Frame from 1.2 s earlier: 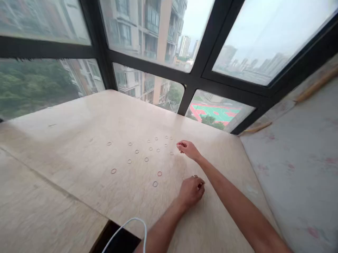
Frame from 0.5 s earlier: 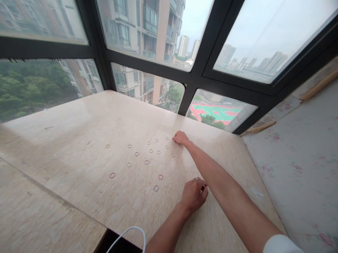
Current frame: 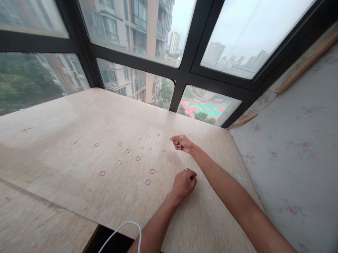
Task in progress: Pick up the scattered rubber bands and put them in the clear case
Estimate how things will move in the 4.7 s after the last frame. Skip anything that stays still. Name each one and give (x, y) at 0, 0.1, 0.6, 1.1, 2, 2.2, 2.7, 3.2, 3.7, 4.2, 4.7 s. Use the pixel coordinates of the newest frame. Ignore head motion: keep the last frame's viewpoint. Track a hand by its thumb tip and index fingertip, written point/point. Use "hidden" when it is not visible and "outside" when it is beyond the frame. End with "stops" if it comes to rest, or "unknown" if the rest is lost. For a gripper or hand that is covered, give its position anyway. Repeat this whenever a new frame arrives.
yellow rubber band: (171, 139) (177, 141) (244, 177) (244, 190) hidden hidden hidden hidden hidden hidden hidden
yellow rubber band: (140, 139) (140, 139) (140, 139) (140, 139) (140, 139) (140, 139) (140, 141) (142, 150) (183, 156) (236, 187) hidden
left hand: (194, 177)/(198, 177) (194, 177)/(198, 177) (195, 176)/(197, 177) (196, 174)/(196, 175) (147, 156)/(148, 156) (139, 150)/(140, 150) (142, 147)/(142, 148) (146, 150)/(143, 151) (189, 155)/(184, 158) (241, 187)/(237, 187) (245, 189)/(245, 189)
right hand: (169, 139)/(172, 141) (176, 142)/(177, 144) (244, 177)/(244, 180) (245, 190)/(244, 193) (230, 222)/(226, 221) (228, 222)/(225, 220) (228, 220)/(225, 220) (227, 220)/(224, 219) (229, 219)/(224, 218) stops

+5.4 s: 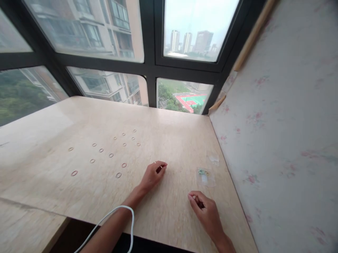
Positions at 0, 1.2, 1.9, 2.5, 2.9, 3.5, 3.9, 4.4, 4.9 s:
yellow rubber band: (116, 138) (116, 139) (121, 143) (168, 155) (171, 184) (171, 184) (171, 187) (177, 188) (214, 177)
left hand: (165, 167)/(167, 167) (167, 173)/(168, 173) (164, 173)/(167, 174) (164, 171)/(166, 175) (165, 169)/(168, 170) stops
right hand: (190, 196)/(189, 199) (114, 137)/(117, 140) (113, 142)/(117, 142) (161, 152)/(163, 153) (201, 168)/(201, 170) (175, 187)/(176, 192) (177, 189)/(175, 193) (180, 190)/(177, 191) (213, 174)/(215, 177)

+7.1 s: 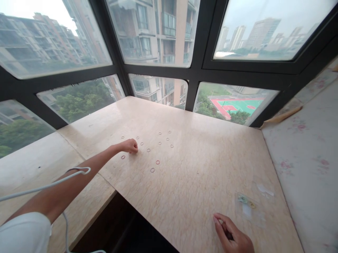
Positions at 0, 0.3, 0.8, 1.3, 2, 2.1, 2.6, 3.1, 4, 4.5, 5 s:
olive yellow rubber band: (136, 152) (153, 151) (219, 167) (265, 202) hidden hidden hidden hidden hidden hidden hidden
olive yellow rubber band: (123, 138) (123, 138) (123, 138) (123, 138) (123, 138) (123, 138) (123, 138) (124, 137) (132, 143) (192, 173) (273, 215)
left hand: (137, 152)/(135, 153) (153, 150)/(150, 151) (218, 165)/(215, 162) (263, 199)/(264, 202) (181, 171)/(184, 171) (174, 173)/(178, 172) (165, 184)/(171, 183) (164, 182)/(161, 189) (162, 175)/(169, 174) (164, 175)/(168, 174) (166, 178)/(168, 174)
right hand: (215, 222)/(213, 219) (216, 222)/(212, 218) (218, 219)/(212, 218) (221, 218)/(215, 215) (219, 216)/(215, 215) (216, 212)/(213, 211) (142, 147)/(142, 147) (121, 139)/(124, 137) (130, 141)/(134, 142) (193, 174)/(193, 169) (276, 210)/(272, 209)

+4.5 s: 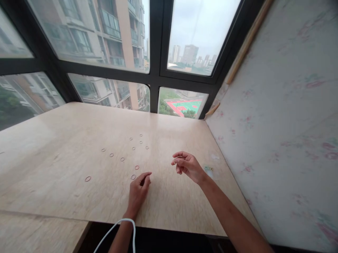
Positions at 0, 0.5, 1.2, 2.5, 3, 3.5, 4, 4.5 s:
olive yellow rubber band: (175, 161) (223, 168) (214, 166) hidden hidden hidden hidden hidden
red rubber band: (137, 167) (137, 167) (137, 167) (135, 169) (143, 164) (173, 158) (206, 169) (209, 170)
left hand: (149, 176)/(152, 174) (151, 178)/(151, 174) (152, 178)/(151, 175) (137, 167)/(136, 170) (144, 163)/(142, 166) (176, 153)/(172, 157) (209, 167)/(207, 168) (211, 168)/(210, 169)
right hand: (176, 160)/(174, 158) (223, 164)/(221, 165) (217, 169)/(213, 170) (190, 192)/(187, 193) stops

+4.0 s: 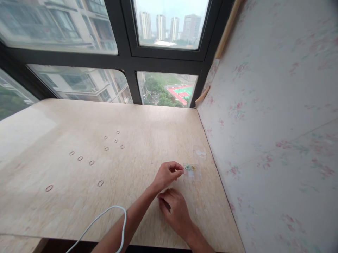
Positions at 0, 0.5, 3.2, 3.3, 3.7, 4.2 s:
red rubber band: (49, 188) (49, 188) (72, 187) (84, 183) (163, 176) (189, 174)
left hand: (185, 172)/(184, 171) (187, 172)/(187, 172) (130, 183)/(131, 181) (130, 182)/(130, 181) (130, 180)/(133, 180) (132, 181)/(134, 181)
right hand: (162, 199)/(157, 200) (162, 199)/(157, 201) (57, 187)/(70, 186) (69, 186)/(82, 183) (160, 178)/(162, 175) (190, 174)/(187, 172)

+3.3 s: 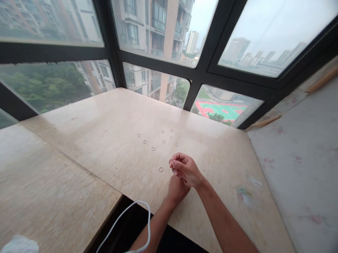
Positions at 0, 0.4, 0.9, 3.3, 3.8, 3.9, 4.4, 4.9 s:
red rubber band: (171, 164) (229, 187) (249, 196) (242, 197) stops
dark rubber band: hidden hidden hidden (146, 145) (160, 156) (170, 156) (237, 185) (249, 194)
left hand: (187, 178)/(188, 177) (192, 176)/(192, 177) (194, 177)/(193, 178) (146, 145)/(145, 147) (160, 158)/(158, 159) (171, 158)/(167, 159) (237, 185)/(230, 185) (245, 193)/(244, 191)
right hand: (172, 162)/(173, 163) (234, 187)/(231, 185) (257, 197)/(249, 193) unknown

